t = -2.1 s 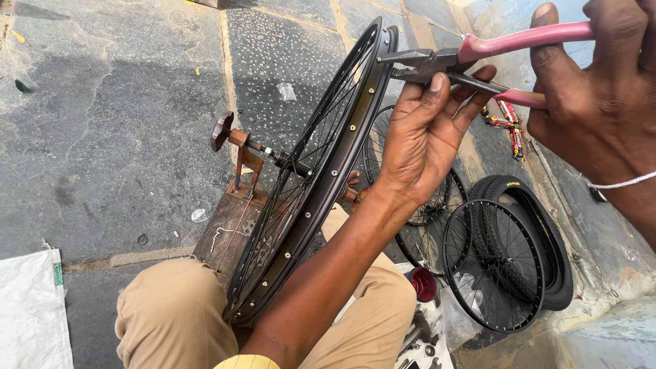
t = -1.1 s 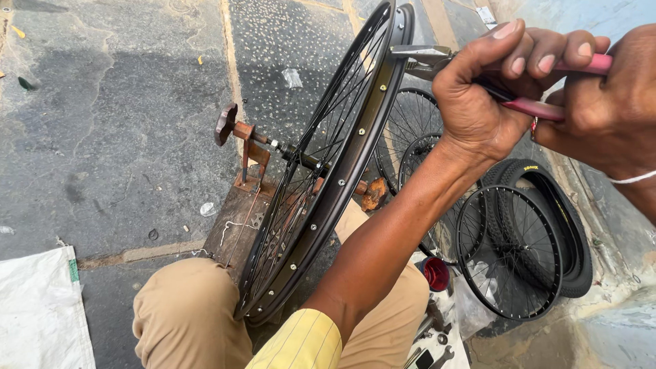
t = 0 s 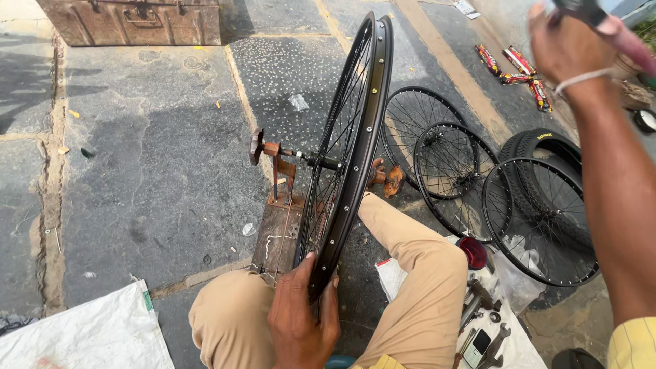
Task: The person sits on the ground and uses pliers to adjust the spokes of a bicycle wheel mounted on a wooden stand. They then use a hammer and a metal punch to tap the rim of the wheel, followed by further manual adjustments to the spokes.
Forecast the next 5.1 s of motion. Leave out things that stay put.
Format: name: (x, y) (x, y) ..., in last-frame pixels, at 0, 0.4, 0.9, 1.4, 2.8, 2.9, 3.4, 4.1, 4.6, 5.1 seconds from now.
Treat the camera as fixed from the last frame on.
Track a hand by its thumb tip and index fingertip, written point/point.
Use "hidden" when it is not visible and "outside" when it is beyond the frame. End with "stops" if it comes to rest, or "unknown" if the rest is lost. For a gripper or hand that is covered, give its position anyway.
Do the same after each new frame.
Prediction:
pink-handled pliers: (605, 26) (529, 179) (502, 199) (516, 213) (453, 43) (452, 43) (455, 55) (471, 47) (499, 158) (434, 226)
black spoked bicycle wheel: (340, 164) (336, 164) (345, 164) (334, 164) (334, 164) (334, 164) (332, 164) (330, 170) (349, 167) (355, 167)
left hand: (331, 281)/(310, 254) (328, 272)/(306, 244) (332, 281)/(311, 252) (382, 308)/(374, 297) (416, 62)/(428, 45) (414, 60)/(427, 46) (423, 45)/(453, 39) (490, 199)/(473, 175) (336, 309)/(307, 280) (341, 294)/(314, 267)
right hand: (542, 20)/(540, 45) (446, 178)/(452, 200) (466, 245)/(470, 230) (550, 268)/(530, 247) (525, 34)/outside (526, 34)/(527, 3) (536, 54)/(555, 48) (517, 33)/(551, 12) (489, 180)/(480, 183) (431, 243)/(428, 239)

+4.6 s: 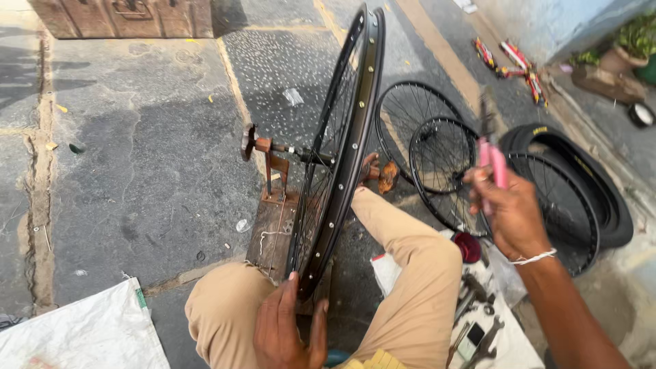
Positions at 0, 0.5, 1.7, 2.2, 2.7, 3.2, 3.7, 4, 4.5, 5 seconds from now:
pink-handled pliers: (489, 152) (423, 220) (512, 123) (489, 30) (459, 32) (455, 203) (425, 234) (425, 234) (543, 95) (486, 16)
left hand: (320, 302)/(290, 273) (323, 287)/(296, 260) (401, 290)/(395, 276) (447, 55)/(456, 47) (420, 48)/(434, 31) (398, 311)/(389, 298) (336, 271)/(316, 245) (335, 263)/(316, 236) (370, 274)/(353, 258) (446, 48)/(449, 40)
right hand: (478, 174)/(470, 177) (419, 237)/(417, 233) (530, 153)/(524, 119) (573, 58)/(569, 4) (525, 40)/outside (441, 217)/(446, 221) (423, 252)/(434, 244) (423, 253)/(431, 244) (538, 132)/(558, 93) (544, 38)/outside

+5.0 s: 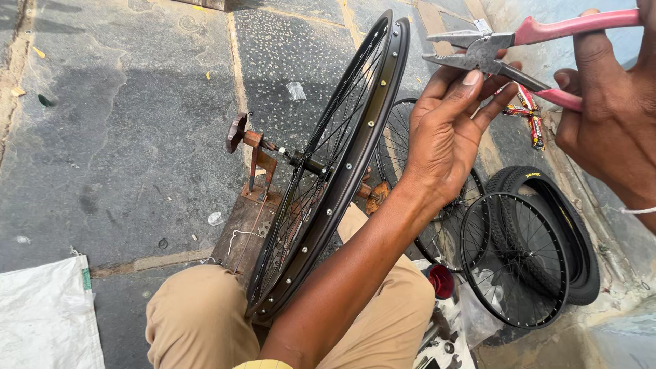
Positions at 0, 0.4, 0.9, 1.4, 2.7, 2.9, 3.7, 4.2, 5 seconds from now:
pink-handled pliers: (523, 53) (507, 55) (485, 52) (482, 60) (479, 81) (474, 74) (537, 142) (442, 199) (489, 75)
black spoked bicycle wheel: (327, 170) (327, 170) (327, 170) (327, 170) (321, 191) (323, 192) (355, 178) (357, 188) (351, 197)
left hand: (472, 82)/(477, 72) (476, 73)/(484, 50) (463, 70)/(467, 38) (463, 75)/(465, 46) (489, 52)/(491, 83) (483, 84)/(497, 77) (334, 304)/(316, 272) (339, 305)/(320, 268) (345, 307)/(324, 264)
right hand: (583, 89)/(589, 40) (570, 74)/(579, 36) (556, 43)/(584, 27) (560, 42)/(586, 42) (530, 80)/(563, 83) (517, 94)/(565, 70) (521, 149)/(515, 148) (418, 220)/(457, 189) (445, 80)/(442, 96)

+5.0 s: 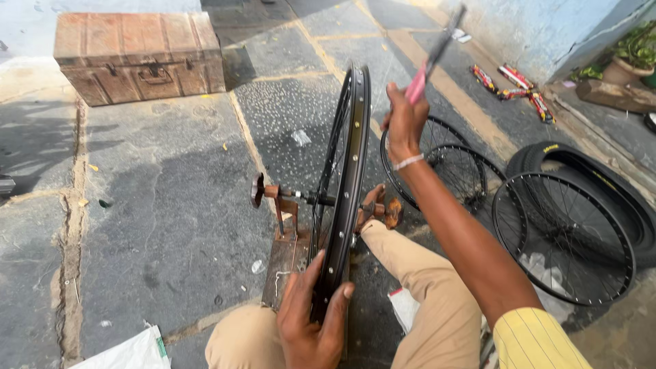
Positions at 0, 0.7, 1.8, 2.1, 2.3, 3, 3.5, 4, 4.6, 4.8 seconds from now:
pink-handled pliers: (424, 74) (385, 284) (374, 295) (368, 298) (368, 297) (467, 125) (430, 68) (415, 69) (414, 75) (414, 79)
black spoked bicycle wheel: (338, 200) (346, 198) (340, 198) (336, 199) (336, 198) (321, 192) stops
left hand: (345, 285)/(320, 252) (352, 274)/(325, 235) (338, 303)/(317, 269) (333, 301)/(314, 268) (333, 305)/(312, 273) (457, 157)/(423, 141) (421, 77)/(431, 67) (407, 81)/(409, 65) (403, 83)/(406, 65) (392, 83)/(402, 62)
right hand: (391, 88)/(394, 101) (372, 304)/(380, 311) (365, 316)/(373, 320) (364, 319)/(374, 316) (364, 317)/(375, 309) (502, 155)/(483, 125) (469, 76)/(478, 34) (457, 60)/(445, 19) (468, 54)/(475, 37) (456, 67)/(492, 49)

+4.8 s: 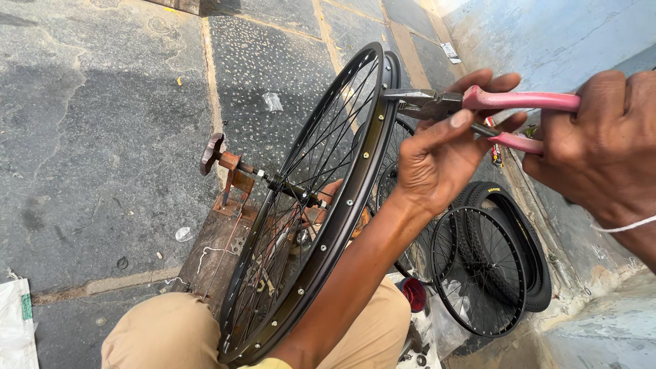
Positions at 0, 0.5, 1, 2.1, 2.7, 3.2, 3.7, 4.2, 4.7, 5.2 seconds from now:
pink-handled pliers: (480, 113) (486, 121) (481, 119) (376, 265) (419, 260) (410, 260) (409, 260) (409, 260) (409, 261) (427, 228)
black spoked bicycle wheel: (310, 198) (315, 197) (314, 191) (315, 200) (318, 181) (322, 178) (323, 179) (324, 180) (326, 184) (326, 193)
left hand: (461, 111)/(479, 88) (479, 112)/(487, 139) (471, 80)/(511, 81) (273, 231)/(318, 216) (177, 316)/(177, 307) (222, 344)/(220, 290) (256, 329)/(241, 302) (248, 332)/(234, 306) (254, 337)/(239, 309) (257, 344)/(246, 318)
right hand: (530, 118)/(584, 117) (551, 160)/(544, 122) (526, 159)/(525, 128) (380, 285)/(367, 287) (406, 271)/(415, 270) (401, 271)/(412, 269) (400, 271)/(411, 270) (400, 272)/(411, 270) (398, 273)/(410, 271) (414, 231)/(415, 225)

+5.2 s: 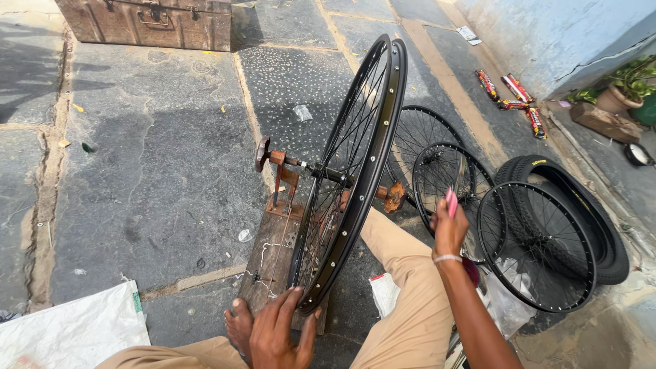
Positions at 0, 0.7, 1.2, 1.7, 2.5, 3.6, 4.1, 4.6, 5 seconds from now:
pink-handled pliers: (452, 197) (403, 140) (394, 141) (395, 141) (388, 149) (480, 325) (426, 332) hidden hidden
black spoked bicycle wheel: (345, 176) (339, 173) (337, 174) (331, 176) (330, 175) (370, 178) (371, 175) stops
left hand: (310, 314)/(296, 292) (303, 310)/(297, 293) (304, 314)/(298, 297) (342, 283)/(273, 204) (388, 140)/(358, 56) (380, 155)/(369, 152) unknown
right hand: (440, 202)/(440, 198) (388, 150)/(388, 153) (380, 155)/(380, 156) (384, 156)/(382, 156) (376, 164)/(375, 164) (468, 327)/(468, 326) (419, 333)/(423, 337) (432, 285)/(438, 283) (321, 279)/(325, 273)

